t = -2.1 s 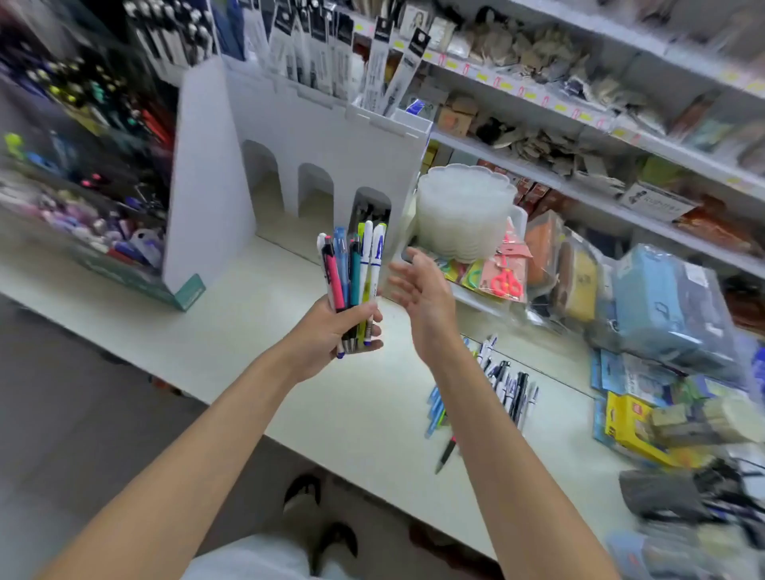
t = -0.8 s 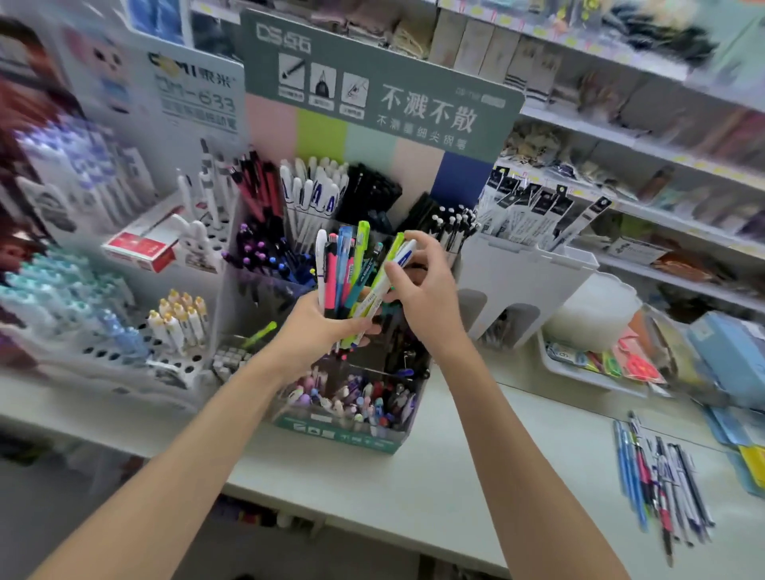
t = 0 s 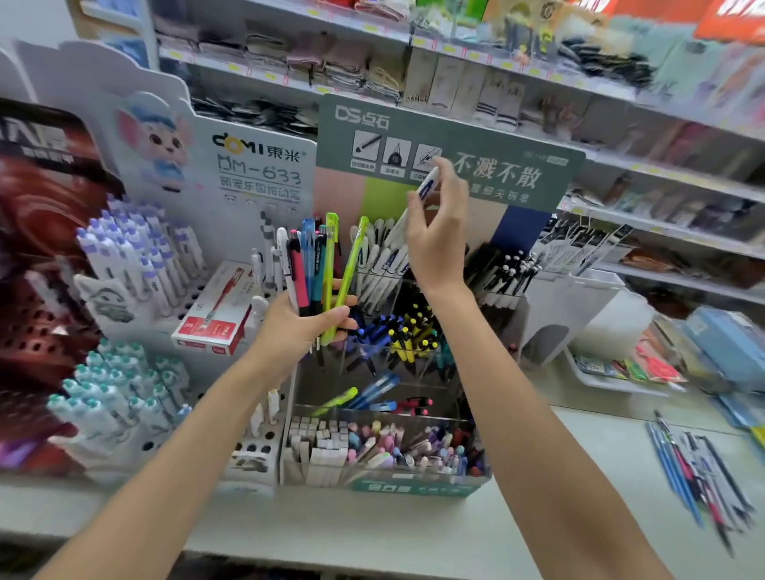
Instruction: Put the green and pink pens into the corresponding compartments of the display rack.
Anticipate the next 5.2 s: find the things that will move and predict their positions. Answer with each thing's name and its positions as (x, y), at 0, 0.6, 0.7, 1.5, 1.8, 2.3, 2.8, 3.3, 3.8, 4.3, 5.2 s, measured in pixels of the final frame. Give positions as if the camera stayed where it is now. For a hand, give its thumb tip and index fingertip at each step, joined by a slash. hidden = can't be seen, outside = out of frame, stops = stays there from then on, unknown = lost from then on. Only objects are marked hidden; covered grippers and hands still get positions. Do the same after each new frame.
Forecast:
bunch of assorted pens: (316, 277) (309, 287) (309, 289) (380, 349) (374, 364) (372, 375) (329, 306) (310, 259) (302, 257) (303, 258) (306, 262)
white pens with blue clips: (410, 212) (375, 253) (375, 253) hidden hidden hidden hidden hidden hidden hidden hidden
white pen with blue clip: hidden hidden hidden (390, 301) (425, 281) (394, 320) (456, 228) (427, 215) (400, 213) (426, 207) (381, 241)
white pen with blue clip: (285, 261) (275, 271) (275, 273) (357, 325) (348, 343) (350, 364) (472, 262) (432, 215) (404, 213) (430, 207) hidden
pair of lime green pens: (339, 269) (335, 277) (336, 276) (400, 358) (401, 360) (403, 383) (350, 295) (327, 240) (320, 242) (322, 244) (326, 249)
pink and black pen: (300, 279) (290, 289) (291, 292) (360, 340) (352, 355) (359, 372) (317, 304) (296, 254) (289, 258) (289, 261) (297, 263)
light blue pen: (308, 251) (299, 261) (300, 263) (386, 339) (375, 348) (344, 307) (314, 267) (286, 228) (279, 234) (279, 234) (287, 243)
teal and black pen: (319, 273) (310, 280) (310, 282) hidden hidden hidden hidden (321, 259) (314, 256) (314, 259) (320, 265)
left hand: (343, 310)/(344, 289) (336, 317)/(339, 293) (336, 317)/(341, 297) (392, 385)/(389, 387) (377, 398)/(371, 411) (370, 412)/(371, 402) (343, 343)/(340, 331) (328, 284)/(323, 273) (321, 284)/(316, 273) (321, 284)/(315, 274) (327, 290)/(321, 279)
right hand: (416, 196)/(435, 167) (384, 248)/(380, 239) (386, 250)/(383, 228) (395, 298)/(399, 301) (482, 241)/(472, 246) (365, 345)/(370, 343) (508, 225)/(493, 230) (449, 173)/(446, 180) (412, 170)/(410, 185) (438, 164)/(444, 169) (380, 233)/(378, 233)

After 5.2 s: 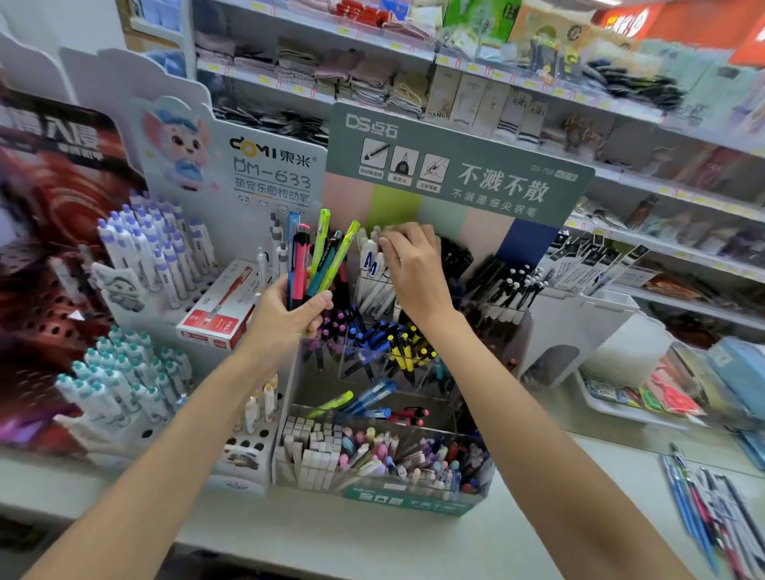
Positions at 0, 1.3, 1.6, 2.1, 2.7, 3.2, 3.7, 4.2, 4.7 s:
bunch of assorted pens: (310, 263) (316, 271) (317, 264) (308, 264) (362, 299) (281, 341) (273, 349) (347, 351) (390, 361)
white pen with blue clip: (385, 248) (431, 208) (433, 202) (384, 251) hidden hidden hidden hidden hidden
pair of lime green pens: (330, 251) (337, 258) (337, 250) (330, 248) (396, 294) (366, 347) (319, 398) hidden hidden
pink and black pen: (300, 263) (306, 271) (308, 267) (299, 265) (339, 297) (276, 334) (277, 346) (340, 346) (376, 347)
pink and black pen: hidden hidden hidden hidden hidden hidden hidden (375, 337) (481, 346)
light blue pen: (292, 244) (299, 251) (300, 245) (290, 242) (360, 285) (284, 328) (275, 336) (350, 338) (397, 348)
teal and black pen: (323, 267) (330, 273) (332, 265) (323, 263) (367, 299) (296, 338) (287, 348) (364, 358) (415, 376)
left hand: (328, 292)/(323, 280) (335, 298)/(330, 288) (336, 291)/(331, 281) (328, 290)/(324, 281) (371, 321)/(379, 327) (299, 366)/(310, 361) (290, 374)/(307, 363) (353, 372)/(365, 384) (389, 384)/(407, 394)
right hand: (384, 239)/(384, 240) (468, 191)/(467, 173) (462, 182)/(473, 152) (388, 235)/(388, 221) (404, 264)/(410, 248) (387, 316)/(402, 290) (323, 387)/(333, 370) (367, 345)/(366, 338) (489, 281)/(470, 281)

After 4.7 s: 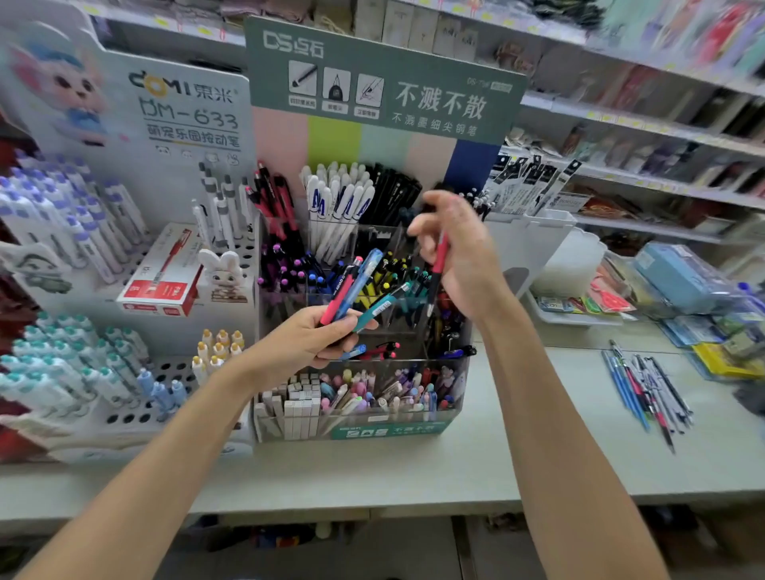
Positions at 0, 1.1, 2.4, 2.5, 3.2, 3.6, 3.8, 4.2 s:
bunch of assorted pens: (354, 297) (324, 307) hidden hidden hidden hidden hidden hidden
pink and black pen: (339, 294) (383, 352) (366, 349) stops
pink and black pen: (439, 265) (392, 335) hidden hidden hidden hidden hidden hidden
light blue pen: (359, 282) (322, 297) (352, 304) (346, 318) (335, 341) (335, 341) (335, 341) hidden
teal and black pen: (380, 307) (336, 305) (293, 291) (291, 291) (365, 280) (451, 249) (415, 285) hidden
left hand: (356, 317)/(375, 326) (324, 323)/(339, 322) (285, 314)/(303, 310) (285, 317)/(302, 310) (342, 309)/(351, 301) (343, 291)/(354, 289) (343, 292)/(354, 290) (363, 300)/(371, 300)
right hand: (438, 200)/(421, 204) (396, 322)/(384, 324) (376, 275)/(389, 245) (365, 298)/(375, 269) (366, 271)/(373, 247) (445, 248)/(451, 233) (424, 274)/(422, 262) (465, 289)/(466, 269)

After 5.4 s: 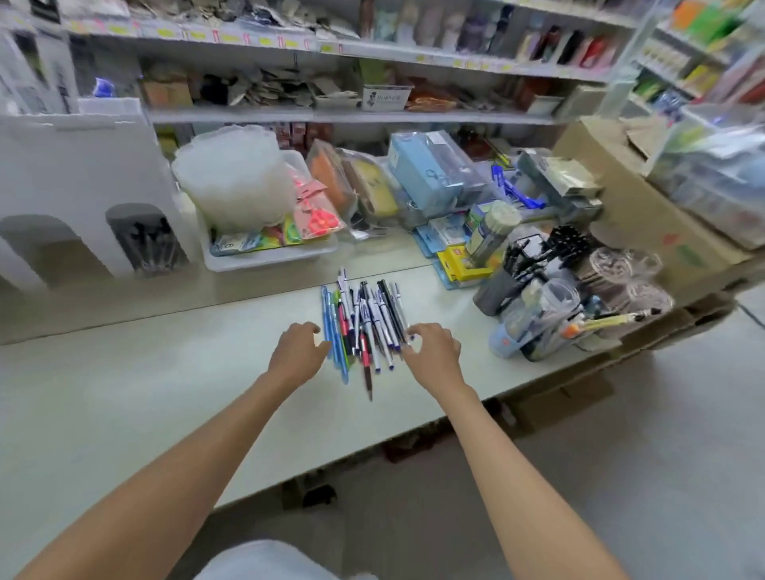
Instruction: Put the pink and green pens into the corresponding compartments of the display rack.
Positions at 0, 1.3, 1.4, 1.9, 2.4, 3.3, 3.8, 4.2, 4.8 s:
bunch of colorful pens: (339, 335) (355, 316) (355, 317) (341, 330) (269, 299) outside outside outside outside
pair of white pens: hidden hidden hidden (347, 343) (251, 280) outside outside outside outside
bunch of pink pens: (344, 328) (361, 312) (359, 314) (340, 327) (267, 297) outside outside outside outside
bunch of light blue pens: (332, 335) (343, 298) (345, 297) (327, 304) (230, 303) outside outside outside outside
pair of lime green pens: hidden hidden hidden (341, 304) (273, 300) outside outside outside outside
left hand: (327, 339)/(316, 330) (377, 320)/(344, 317) (371, 319)/(351, 319) (351, 322)/(347, 324) (283, 281)/(271, 285) outside outside outside outside
right hand: (409, 343)/(407, 330) (396, 320)/(400, 293) (396, 320)/(399, 294) (393, 299)/(400, 274) (327, 261)/(315, 269) outside outside outside outside

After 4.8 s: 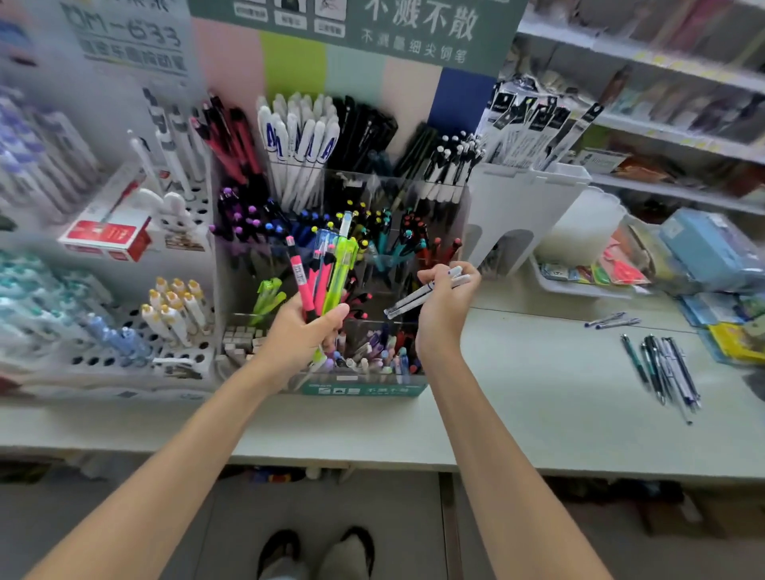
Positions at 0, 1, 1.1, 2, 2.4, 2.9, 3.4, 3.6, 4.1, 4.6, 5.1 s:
bunch of colorful pens: (325, 281) (311, 262) (314, 262) (280, 285) (270, 291) (267, 289) (278, 282) (261, 280) (253, 280) hidden hidden
pair of white pens: (426, 292) hidden hidden hidden (395, 313) stops
bunch of pink pens: (313, 282) (327, 275) (329, 274) (359, 285) (347, 290) (327, 302) (327, 302) (327, 302) (327, 302) (327, 302) hidden
bunch of light blue pens: (327, 249) (297, 252) (300, 253) (266, 276) (256, 285) (255, 285) (265, 275) (248, 271) (247, 258) (307, 235) (333, 284)
pair of lime green pens: (338, 277) (316, 248) (319, 251) (289, 279) (280, 287) (276, 287) (289, 285) (273, 289) (261, 299) (186, 279) (204, 266)
left hand: (344, 306)/(342, 308) (351, 296)/(338, 283) (342, 296)/(337, 287) (284, 300)/(296, 297) (277, 311)/(289, 306) (274, 309)/(285, 301) (285, 310)/(296, 305) (269, 304)/(283, 305) (246, 301)/(259, 317) (178, 303)/(194, 325) (195, 290)/(209, 306)
right hand: (439, 275)/(446, 272) (327, 250)/(340, 243) (334, 252)/(346, 251) (360, 271)/(372, 271) (347, 278)/(359, 277) (339, 292)/(345, 275) (295, 242)/(307, 205) (278, 247)/(276, 236) (258, 233)/(259, 219) (328, 205)/(344, 207) (352, 254)/(358, 253)

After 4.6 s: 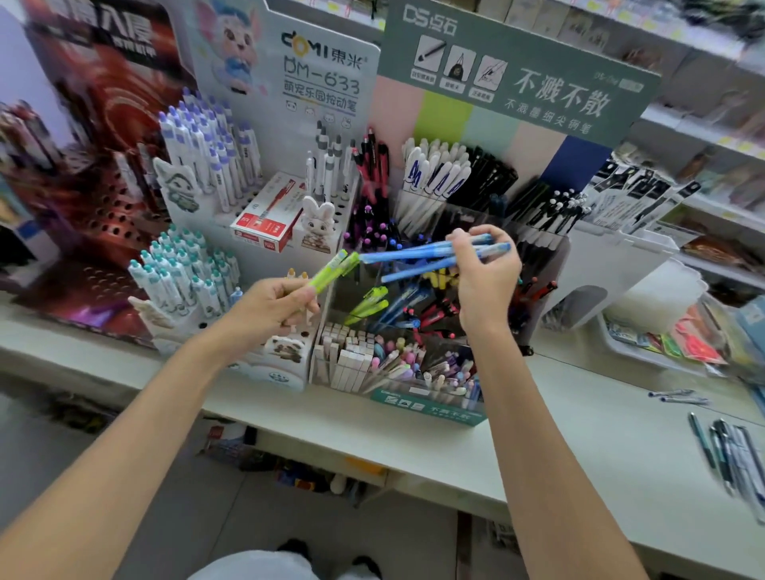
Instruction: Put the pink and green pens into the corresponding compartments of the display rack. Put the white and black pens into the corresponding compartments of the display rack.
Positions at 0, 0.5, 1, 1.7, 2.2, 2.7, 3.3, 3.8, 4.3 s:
bunch of light blue pens: (435, 255) (442, 301) (422, 301) (404, 309) (401, 305) (401, 305) (401, 305) hidden hidden
pair of lime green pens: (330, 274) (343, 266) (352, 270) (358, 281) (369, 288) (397, 263) (370, 306) hidden hidden
left hand: (316, 292)/(323, 313) (327, 284)/(337, 299) (336, 287)/(351, 291) (342, 298)/(354, 290) (354, 303)/(365, 292) (333, 279)/(339, 267) (348, 286)/(355, 284) (627, 411)/(624, 411) (692, 432)/(688, 427)
right hand: (457, 233)/(470, 237) (463, 278)/(470, 278) (433, 285)/(443, 284) (421, 291)/(429, 279) (393, 308)/(412, 283) (422, 242)/(423, 237) (443, 295)/(441, 282) (736, 487)/(732, 471) outside

